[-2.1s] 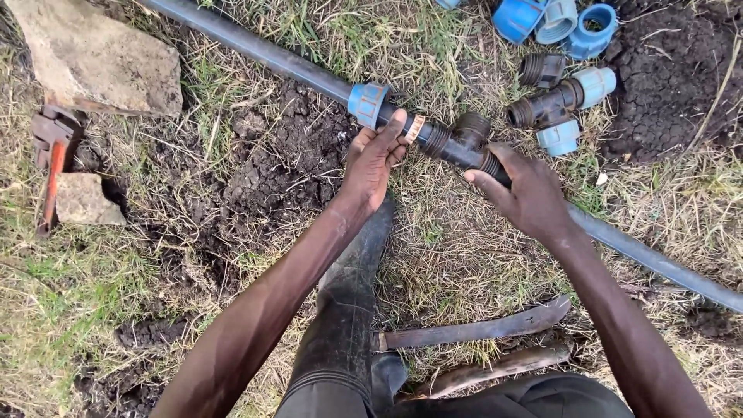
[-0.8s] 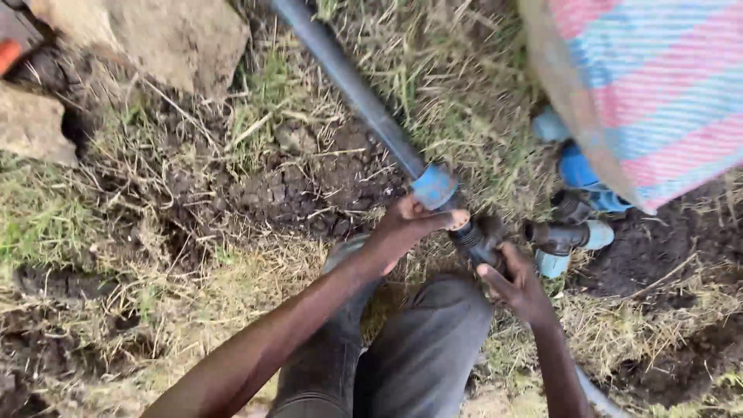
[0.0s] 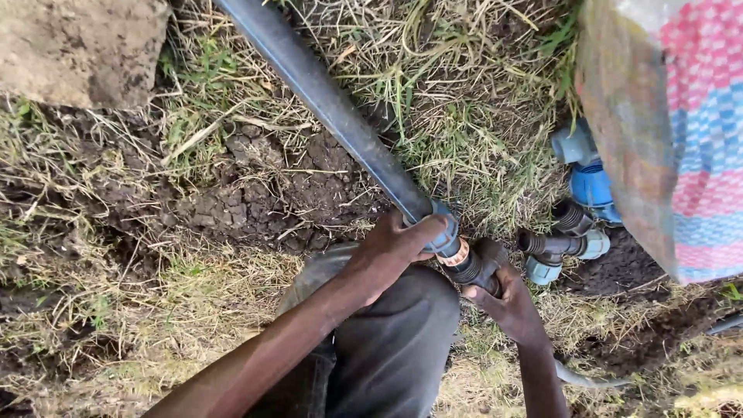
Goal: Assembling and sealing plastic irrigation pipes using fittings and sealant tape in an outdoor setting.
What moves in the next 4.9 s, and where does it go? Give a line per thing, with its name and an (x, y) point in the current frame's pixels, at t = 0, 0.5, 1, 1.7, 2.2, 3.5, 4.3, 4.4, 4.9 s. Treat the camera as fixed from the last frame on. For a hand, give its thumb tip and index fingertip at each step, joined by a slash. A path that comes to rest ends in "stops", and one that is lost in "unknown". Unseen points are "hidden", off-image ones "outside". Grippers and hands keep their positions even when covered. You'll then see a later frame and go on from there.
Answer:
black pipe with blue compression nut: (342, 122) (338, 113) (321, 128) (320, 128) (314, 131) (314, 128) (340, 129) (364, 133) (376, 130)
black threaded tee fitting: (481, 268) (482, 267) (485, 271) (487, 274) (483, 278) (480, 267) (489, 304) (500, 315) (524, 329)
orange split grip ring: (455, 254) (460, 253) (460, 262) (460, 265) (453, 269) (451, 263) (447, 245) (452, 238) (457, 236)
plain black pipe: (586, 381) (586, 366) (580, 355) (575, 348) (574, 348) (572, 350) (580, 367) (592, 369) (609, 375)
left hand: (446, 221)/(440, 223) (398, 218)/(443, 189) (407, 196)/(404, 208) (410, 195)/(411, 203) (406, 201)/(401, 206) (398, 185)/(392, 203) (401, 198)/(416, 198) (405, 231)/(448, 204) (509, 352)/(511, 341)
right hand: (473, 292)/(469, 274) (473, 286)/(466, 268) (471, 287)/(473, 294) (475, 294)/(480, 286) (472, 296)/(478, 293) (469, 287)/(465, 294) (484, 326)/(490, 313) (497, 338)/(495, 315) (513, 355)/(511, 322)

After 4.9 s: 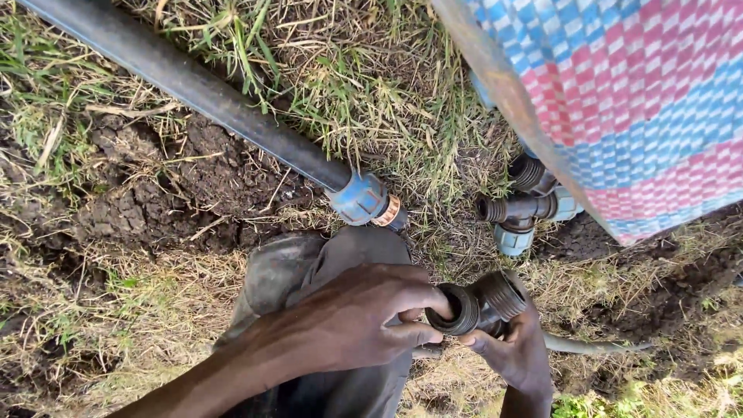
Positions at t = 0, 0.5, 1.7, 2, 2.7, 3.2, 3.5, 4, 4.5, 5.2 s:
black pipe with blue compression nut: (221, 102) (221, 102) (221, 102) (221, 102) (221, 102) (221, 102) (207, 76) (162, 51) (168, 45) (140, 22)
black threaded tee fitting: (478, 307) (451, 304) (421, 300) (489, 227) (504, 230) stops
orange split grip ring: (388, 211) (388, 211) (388, 211) (388, 211) (388, 211) (388, 211) (383, 202) (383, 212) (375, 201) (373, 194)
plain black pipe: (592, 347) (581, 341) (551, 337) (563, 315) (537, 289) stops
black rubber O-ring: hidden hidden (407, 288) (412, 237) (434, 232) (422, 225) (430, 224) (444, 243) (460, 254) (461, 250)
left hand: (438, 341)/(444, 327) (418, 333)/(423, 321) (394, 303)/(404, 315) (425, 262)/(427, 276) (440, 252)/(426, 240) (395, 237)/(389, 230) (370, 219)/(371, 210) (400, 194)/(385, 188) (397, 189)/(391, 190) (389, 183)/(393, 188)
right hand: (464, 338)/(471, 299) (437, 342)/(460, 269) (402, 329)/(423, 279) (488, 250)/(533, 238) (427, 245)/(438, 224) (430, 232)/(428, 219) (435, 228)/(433, 213) (441, 263)/(445, 233) (463, 276)/(456, 231) (473, 271)/(458, 220)

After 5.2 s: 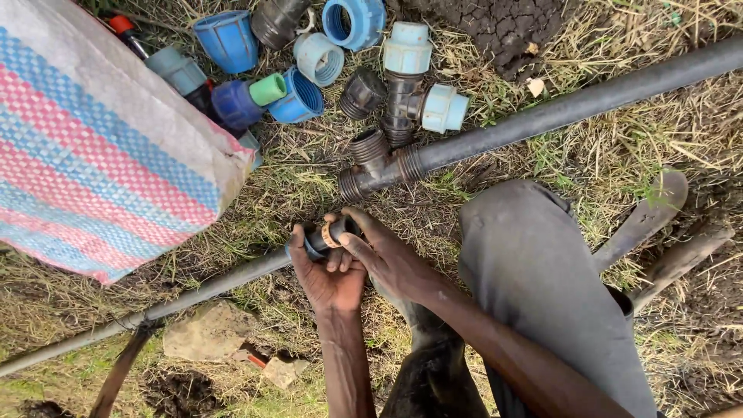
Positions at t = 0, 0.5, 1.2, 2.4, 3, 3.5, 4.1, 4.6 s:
left hand: (305, 235)/(312, 232) (293, 231)/(313, 230) (314, 234)/(321, 232) (339, 235)/(340, 215) (339, 232)/(339, 213) (335, 232)/(325, 212) (334, 233)/(329, 213) (342, 232)/(325, 212)
right hand: (348, 238)/(342, 208) (337, 235)/(336, 215) (372, 214)/(361, 196) (348, 240)/(346, 222) (338, 239)/(358, 245) (336, 238)/(345, 224) (340, 238)/(343, 226) (344, 238)/(344, 229)

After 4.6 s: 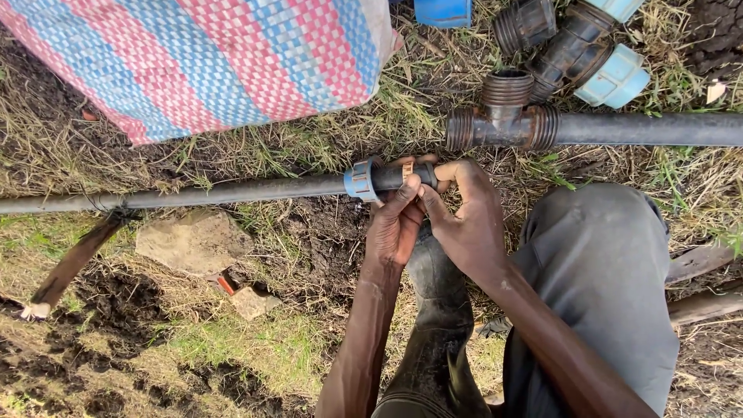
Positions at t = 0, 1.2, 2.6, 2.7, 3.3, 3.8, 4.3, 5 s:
black pipe with blue compression nut: (246, 192) (245, 195) (225, 203) (226, 202) (235, 207) (243, 203) (273, 191) (281, 193)
black threaded tee fitting: (504, 122) (504, 122) (504, 122) (504, 122) (504, 122) (504, 122) (502, 128) (487, 168)
orange split grip ring: (407, 173) (410, 181) (408, 185) (406, 182) (406, 190) (403, 190) (408, 186) (408, 194)
plain black pipe: (650, 129) (650, 129) (650, 129) (650, 129) (650, 129) (650, 129) outside outside
left hand: (419, 182)/(399, 153) (371, 187)/(382, 164) (371, 179)/(375, 164) (369, 179)/(377, 166) (378, 185)/(386, 168) (398, 195)/(381, 170) (411, 208)/(392, 179) (398, 212)/(387, 184)
right hand: (428, 190)/(434, 179) (428, 191)/(430, 169) (433, 195)/(420, 173) (437, 200)/(423, 174) (426, 207)/(414, 181) (413, 210)/(439, 172) (515, 177)/(549, 132) (514, 213)/(526, 176)

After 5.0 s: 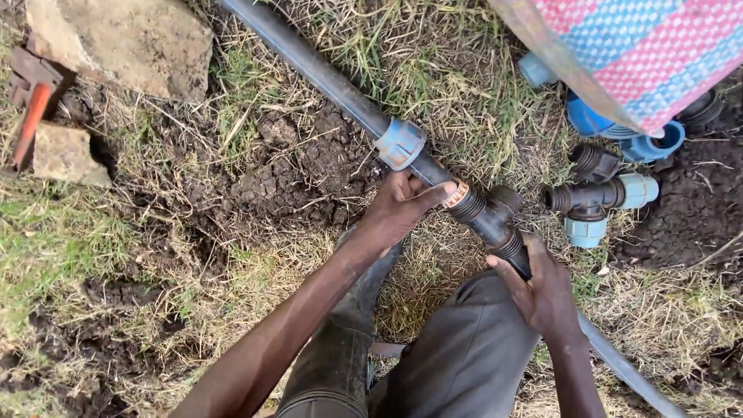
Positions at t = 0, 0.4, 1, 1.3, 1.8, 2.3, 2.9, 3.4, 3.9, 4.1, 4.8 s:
black pipe with blue compression nut: (331, 84) (335, 84) (335, 85) (339, 85) (343, 88) (347, 90) (352, 94) (344, 93) (346, 93) stops
black threaded tee fitting: (490, 219) (491, 220) (489, 218) (489, 217) (509, 216) hidden hidden hidden hidden hidden hidden
plain black pipe: (615, 360) (621, 359) (617, 356) (621, 359) (630, 343) stops
left hand: (442, 202)/(433, 171) (446, 197)/(437, 172) (454, 188)/(446, 172) (452, 187)/(445, 169) (454, 188)/(446, 175) (458, 204)/(448, 185) (465, 206)/(451, 176) (450, 203)/(439, 176) (450, 202)/(436, 175) (448, 201)/(433, 173) (452, 197)/(449, 182)
right hand: (490, 263)/(512, 244) (494, 261)/(511, 249) (493, 258)/(512, 248) (489, 257)/(515, 243) (506, 248)/(541, 235) (453, 204)/(467, 179) (457, 211)/(465, 186) (457, 213)/(470, 188) (459, 211)/(475, 188) stops

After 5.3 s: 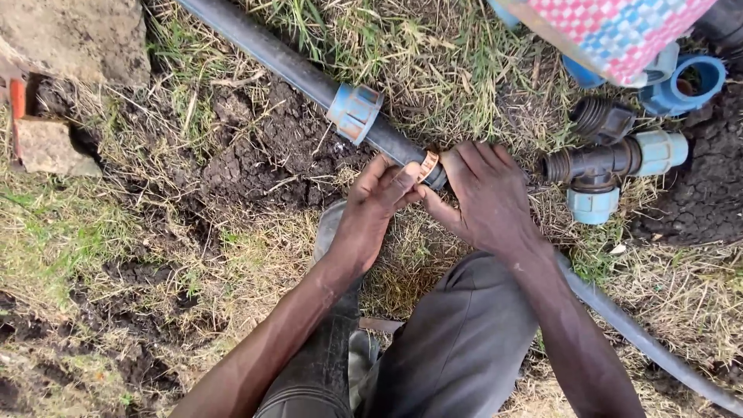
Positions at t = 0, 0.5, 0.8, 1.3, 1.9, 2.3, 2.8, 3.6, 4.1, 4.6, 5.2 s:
black pipe with blue compression nut: (293, 67) (290, 65) (291, 67) (284, 61) (276, 52) (275, 55) (281, 53) (268, 55) (261, 57) (277, 66) (267, 66)
black threaded tee fitting: hidden hidden hidden hidden (483, 197) (481, 193) (477, 192) (478, 200) (470, 208) (463, 212) (474, 210)
orange split grip ring: (427, 166) (428, 166) (428, 167) (427, 167) (426, 159) (423, 160) (431, 148) (422, 164) (415, 178) (413, 180) (408, 173)
plain black pipe: (639, 337) (639, 337) (639, 337) (639, 337) (655, 354) (657, 362) (656, 354) (675, 359) (700, 372) (703, 392) (632, 374)
left hand: (413, 176)/(414, 152) (410, 179)/(407, 152) (410, 176)/(407, 152) (406, 178)/(405, 153) (430, 185)/(409, 141) (439, 183)/(427, 150) (438, 163)/(425, 143) (429, 188)/(423, 161) (406, 206)/(408, 173) (397, 210)/(401, 184) (410, 196)/(404, 168)
right hand: (424, 189)/(445, 167) (425, 189)/(448, 166) (426, 192)/(447, 168) (427, 193)/(447, 165) (476, 236)/(509, 204) (472, 236)/(503, 198) (472, 236)/(494, 199) (482, 240)/(501, 205) (480, 248)/(483, 213) (468, 262)/(474, 225) (450, 248)/(496, 220)

